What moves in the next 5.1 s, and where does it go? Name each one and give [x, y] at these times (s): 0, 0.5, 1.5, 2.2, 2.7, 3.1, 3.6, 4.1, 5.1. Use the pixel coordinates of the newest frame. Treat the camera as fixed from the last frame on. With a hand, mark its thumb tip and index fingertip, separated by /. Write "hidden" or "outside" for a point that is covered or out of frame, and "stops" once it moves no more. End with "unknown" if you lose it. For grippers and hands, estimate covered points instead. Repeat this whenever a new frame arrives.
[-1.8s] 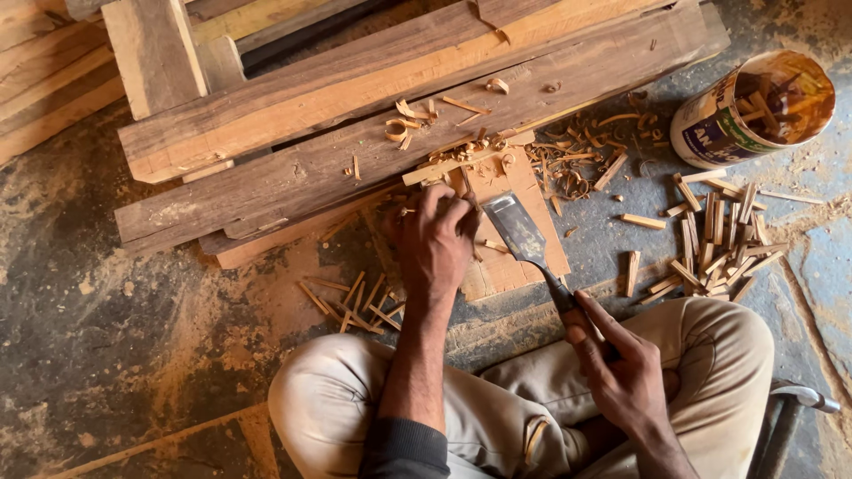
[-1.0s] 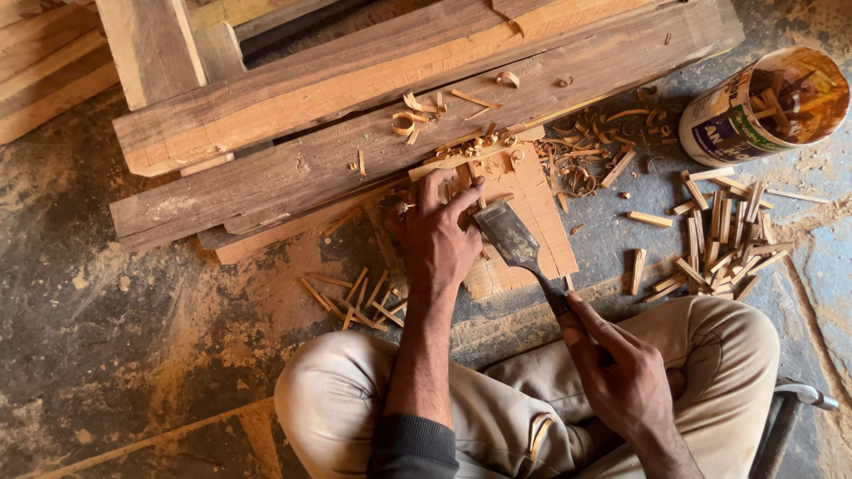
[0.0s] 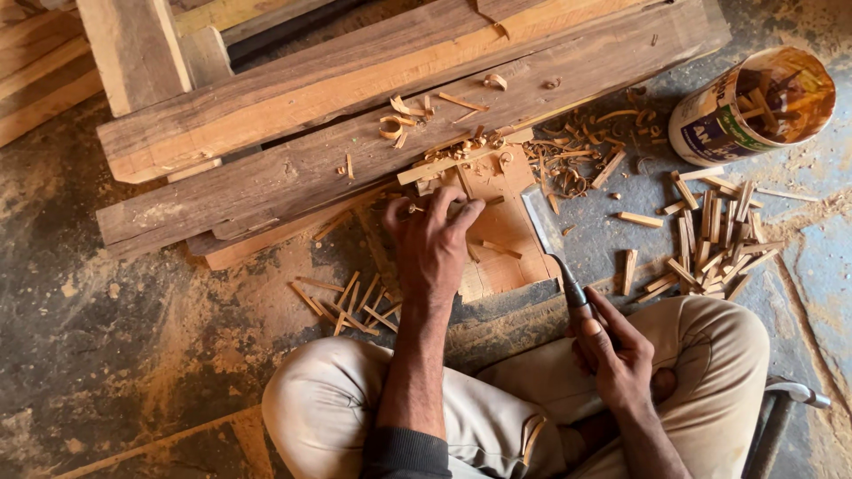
wide-bladed chisel: [555, 258] [550, 265] [523, 277] [517, 278] [552, 274] [530, 271] [526, 270] [502, 230] [523, 267]
left hand: [459, 218]/[474, 207] [467, 218]/[478, 203] [460, 235]/[471, 196] [478, 213]/[424, 191] [476, 212]/[430, 198] [465, 218]/[438, 200] [474, 217]/[455, 198] [471, 219]/[470, 204] [472, 217]/[461, 198]
right hand: [590, 323]/[591, 291] [584, 328]/[589, 294] [554, 339]/[560, 299] [540, 337]/[545, 299] [574, 332]/[581, 297] [556, 329]/[562, 294] [549, 332]/[551, 293] [520, 287]/[524, 254] [548, 325]/[551, 289]

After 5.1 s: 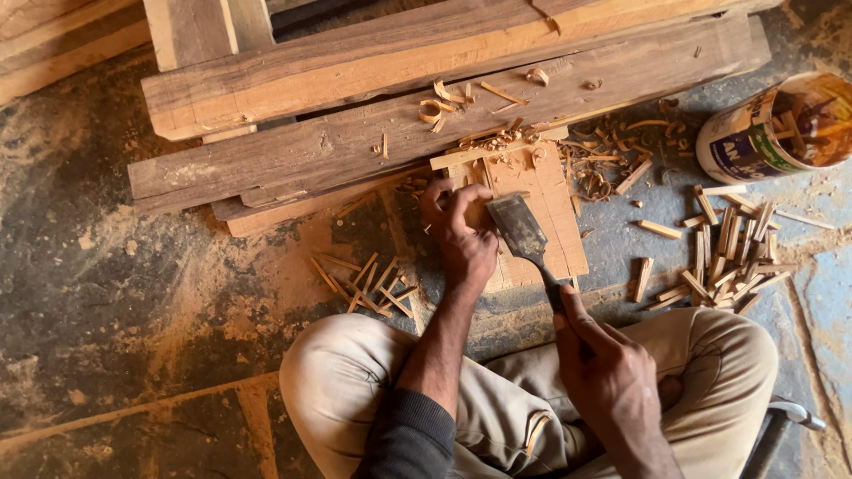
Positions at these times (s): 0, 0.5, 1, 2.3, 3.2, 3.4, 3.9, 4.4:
wide-bladed chisel: [541, 265] [524, 236] [558, 231] [595, 225] [547, 268] [547, 268] [529, 247] [516, 225]
left hand: [491, 213]/[484, 192] [494, 219]/[497, 202] [501, 205]/[481, 185] [497, 203]/[486, 205] [473, 220]/[489, 179] [488, 211]/[491, 178] [486, 229]/[500, 196] [491, 208]/[485, 181]
right hand: [559, 324]/[566, 289] [535, 290]/[544, 253] [592, 269]/[563, 265] [621, 272]/[594, 242] [571, 324]/[577, 285] [571, 326]/[574, 289] [541, 300]/[549, 265] [529, 276]/[538, 247]

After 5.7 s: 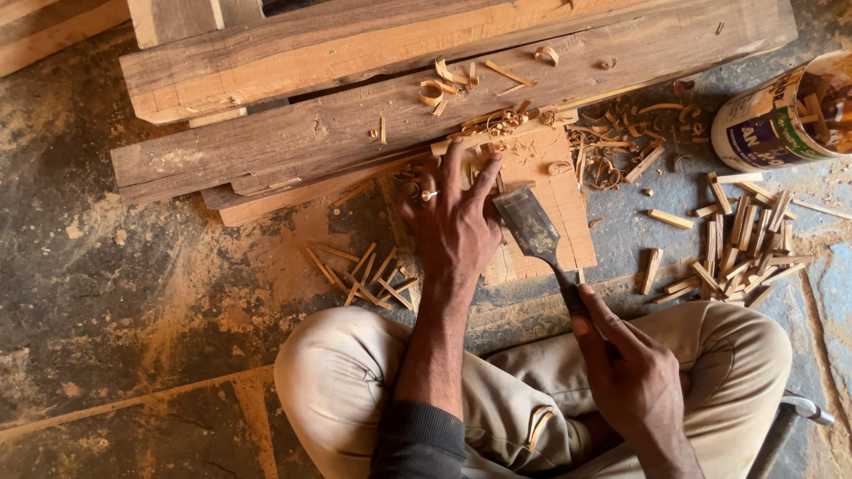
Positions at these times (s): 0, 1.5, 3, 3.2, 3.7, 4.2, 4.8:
wide-bladed chisel: [554, 263] [522, 223] [608, 225] [611, 223] [597, 224] [548, 258] [537, 259]
left hand: [483, 224]/[493, 156] [502, 215]/[512, 201] [498, 188]/[484, 192] [500, 189]/[484, 198] [495, 194]/[484, 167] [496, 214]/[489, 166] [503, 209]/[502, 192]
right hand: [577, 328]/[587, 284] [527, 277]/[537, 236] [613, 283]/[608, 251] [615, 282]/[611, 249] [606, 287]/[605, 250] [572, 322]/[580, 279] [550, 319]/[562, 283]

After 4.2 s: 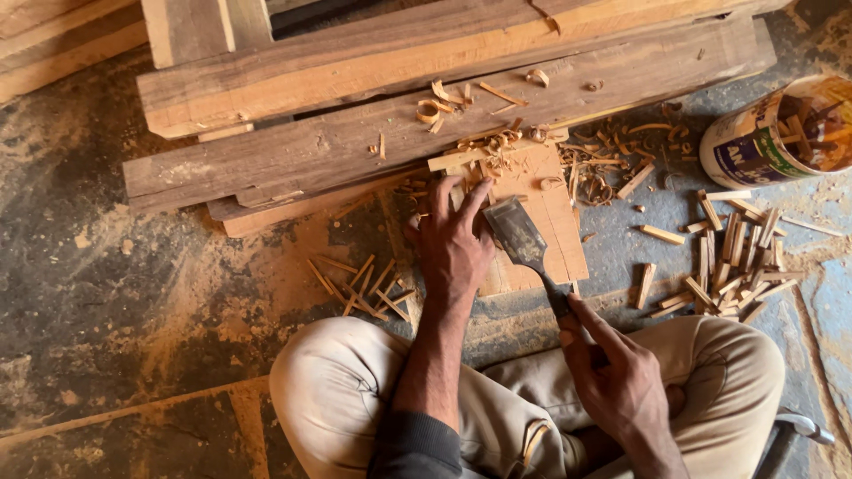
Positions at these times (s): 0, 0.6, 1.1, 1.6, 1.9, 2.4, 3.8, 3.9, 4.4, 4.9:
wide-bladed chisel: [542, 271] [531, 273] [511, 237] [526, 266] [514, 240] [510, 229] [538, 269] [533, 267] [524, 256] [510, 228]
left hand: [492, 229]/[485, 182] [499, 224]/[498, 207] [493, 220]/[498, 204] [494, 226]/[495, 210] [492, 222]/[497, 205] [494, 211]/[471, 188] [491, 222]/[494, 185] [500, 224]/[499, 195] [499, 224]/[499, 201] [487, 215]/[494, 191]
right hand: [566, 335]/[574, 292] [545, 332]/[557, 296] [522, 290]/[533, 251] [537, 326]/[551, 287] [522, 298]/[532, 265] [522, 280]/[532, 252] [559, 329]/[567, 292] [549, 324]/[557, 289] [534, 311]/[544, 276] [514, 273]/[529, 242]

